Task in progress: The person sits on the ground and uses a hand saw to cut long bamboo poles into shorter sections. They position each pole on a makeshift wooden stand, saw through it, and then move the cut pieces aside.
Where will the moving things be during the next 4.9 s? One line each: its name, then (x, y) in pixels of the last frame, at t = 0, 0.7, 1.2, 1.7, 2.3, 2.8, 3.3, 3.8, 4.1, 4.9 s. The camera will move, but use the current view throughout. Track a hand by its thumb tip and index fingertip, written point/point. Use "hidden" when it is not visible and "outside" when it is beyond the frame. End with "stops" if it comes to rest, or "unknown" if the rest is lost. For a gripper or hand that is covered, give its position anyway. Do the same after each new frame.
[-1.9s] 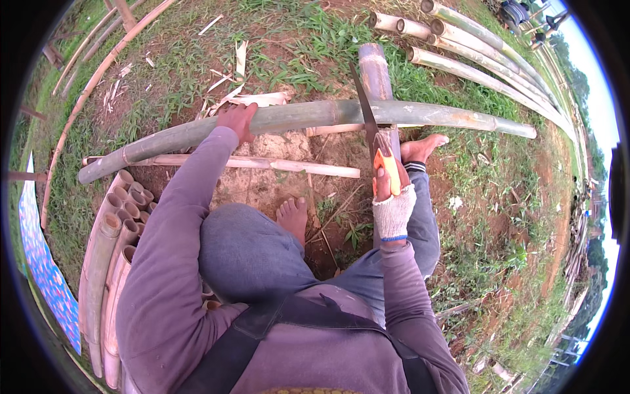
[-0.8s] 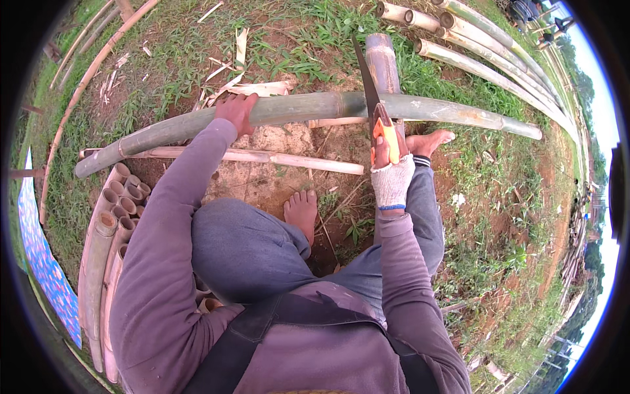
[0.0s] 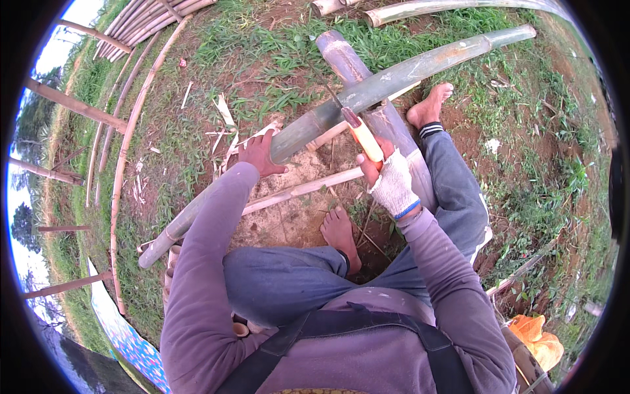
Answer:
hand saw with orange handle: (350, 118) (371, 146) (352, 124) (375, 162) (358, 126) (359, 128) (354, 122) (347, 108) (393, 177) (364, 143)
right hand: (360, 156)/(371, 140) (382, 189)/(384, 181) (359, 163)/(368, 161) (384, 200)/(384, 196) (370, 171)/(373, 167) (379, 171)/(383, 167) (370, 166)/(373, 164) (366, 145)/(373, 143) (408, 220)/(413, 216) (381, 179)/(388, 178)

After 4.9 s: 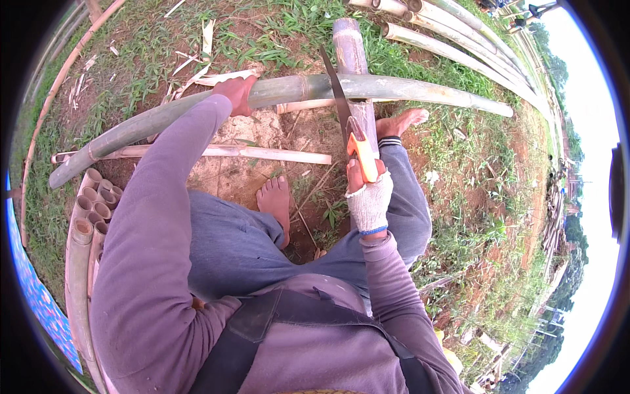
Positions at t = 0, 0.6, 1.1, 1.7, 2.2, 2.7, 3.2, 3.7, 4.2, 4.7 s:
hand saw with orange handle: (349, 126) (360, 143) (350, 126) (350, 107) (348, 97) (343, 84) (342, 84) (350, 105) (353, 144) (347, 127)
long green bamboo pole: (295, 89) (276, 94) (280, 92) (291, 91) (291, 90) (290, 87) (283, 92) (294, 89) (284, 92) (290, 91)
right hand: (351, 163)/(357, 165) (380, 174)/(383, 161) (367, 159)/(373, 144) (353, 138)/(362, 122) (357, 130)/(364, 116) (346, 103)/(350, 93) (350, 101)/(354, 92) (357, 134)/(366, 121) (365, 176)/(376, 158) (352, 161)/(363, 144)

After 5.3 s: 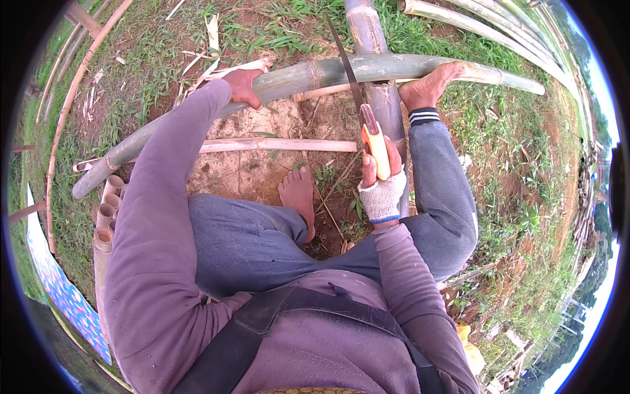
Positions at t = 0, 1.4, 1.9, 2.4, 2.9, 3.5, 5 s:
hand saw with orange handle: (364, 113) (357, 73) (361, 92) (374, 112) (359, 92) (364, 95) (352, 70)
right hand: (362, 158)/(385, 136) (365, 105)/(374, 92) (370, 127)/(381, 111) (373, 140)/(382, 123) (366, 122)/(375, 108) (379, 119)/(384, 107) (359, 94)/(368, 82)

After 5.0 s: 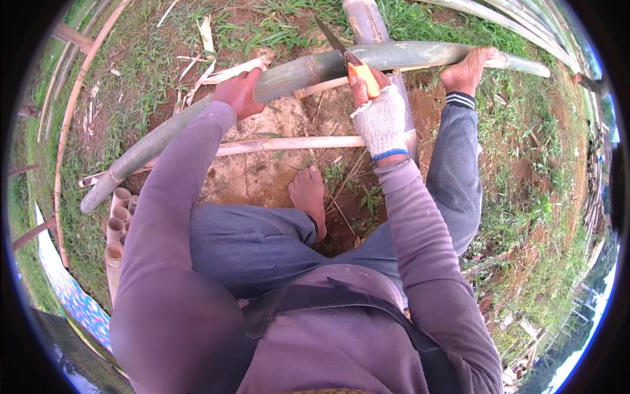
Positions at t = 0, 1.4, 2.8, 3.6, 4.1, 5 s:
hand saw with orange handle: (350, 63) (380, 159) (353, 82) (358, 95) (359, 150) (345, 152)
long green bamboo pole: (303, 72) (298, 76) (301, 68) (305, 63) (437, 56) (437, 56)
green bamboo section: hidden hidden hidden hidden (208, 108) (186, 182)
left hand: (259, 105)/(259, 77) (256, 110)/(253, 79) (255, 105)/(251, 72) (254, 103)/(251, 67) (250, 106)/(249, 71) (150, 171)/(163, 160)
right hand: (360, 89)/(369, 74) (386, 193)/(397, 170) (369, 112)/(377, 97) (376, 130)/(382, 113) (368, 188)/(383, 162) (384, 135)/(369, 115)

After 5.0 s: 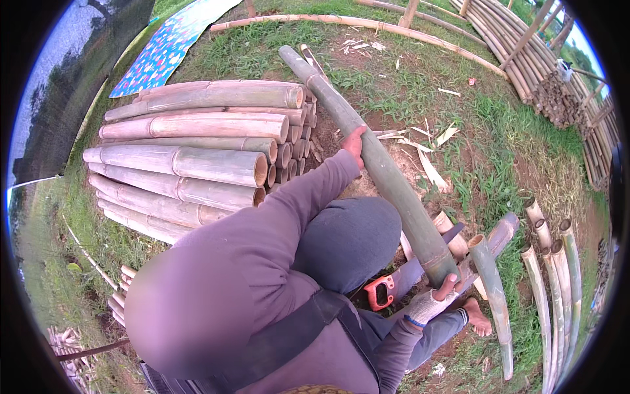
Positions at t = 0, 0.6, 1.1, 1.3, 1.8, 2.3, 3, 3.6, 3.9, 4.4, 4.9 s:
long green bamboo pole: (495, 300) (495, 300) (495, 300) (495, 300) (495, 300) (495, 300) (501, 305) (459, 222) (462, 232) (455, 223) (439, 197)
green bamboo section: (374, 158) (282, 83) (175, 124) (180, 125) hidden hidden hidden hidden hidden hidden hidden
left hand: (365, 123)/(366, 130) (260, 65)/(261, 75) (155, 90)/(145, 94) (216, 112)/(209, 101) (251, 89)/(246, 69) (453, 223)/(474, 217) (458, 224)/(485, 217) (346, 70)/(368, 58) (414, 153)/(435, 139) (427, 206)/(453, 192) (410, 171)/(433, 165)
right hand: (458, 276)/(458, 265) (502, 192)/(486, 174) (272, 96)/(298, 92) (278, 120)/(303, 91) (424, 295)/(431, 298) (412, 293)/(413, 297) (420, 293)/(418, 298) (418, 292)/(416, 297) (419, 291)/(417, 296) (419, 291)/(417, 297) (419, 294)/(422, 297)

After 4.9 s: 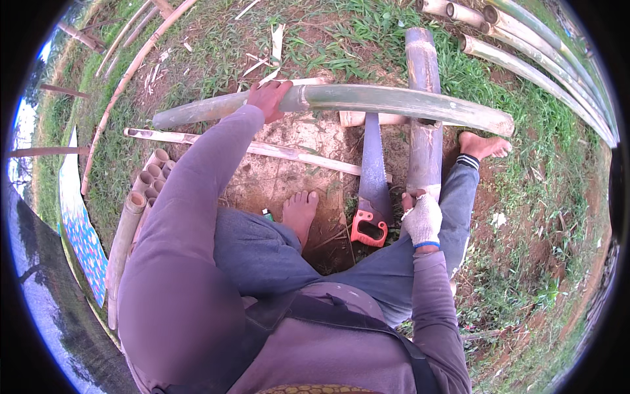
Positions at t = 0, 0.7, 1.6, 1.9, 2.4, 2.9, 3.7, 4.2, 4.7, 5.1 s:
hand saw with orange handle: (372, 187) (372, 187) (372, 187) (372, 187) (372, 187) (372, 187) (385, 188) (445, 215) (504, 202) (496, 176)
long green bamboo pole: (330, 98) (323, 93) (323, 93) (323, 93) (323, 93) (350, 113) (332, 109) (329, 106) (328, 101) (320, 101)
pale split bamboo strip: (256, 148) (247, 151) (235, 116) (261, 111) (312, 98) (348, 94) (338, 99) (341, 95) (358, 95) (354, 92)
left hand: (279, 114)/(290, 85) (277, 162)/(287, 151) (326, 127)/(329, 118) (377, 130)/(377, 117) (390, 130)/(399, 86) (381, 124)/(398, 89) (358, 120)/(378, 90) (353, 116)/(374, 83) (348, 115)/(376, 75) (343, 115)/(370, 76)
right hand: (405, 197)/(411, 195) (370, 205)/(381, 204) (427, 158)/(430, 141) (479, 154)/(483, 137) (486, 130)/(489, 111) (468, 127)/(476, 109) (364, 236)/(370, 231) (441, 266)/(452, 254) (494, 243)/(498, 241) (491, 212)/(494, 214)

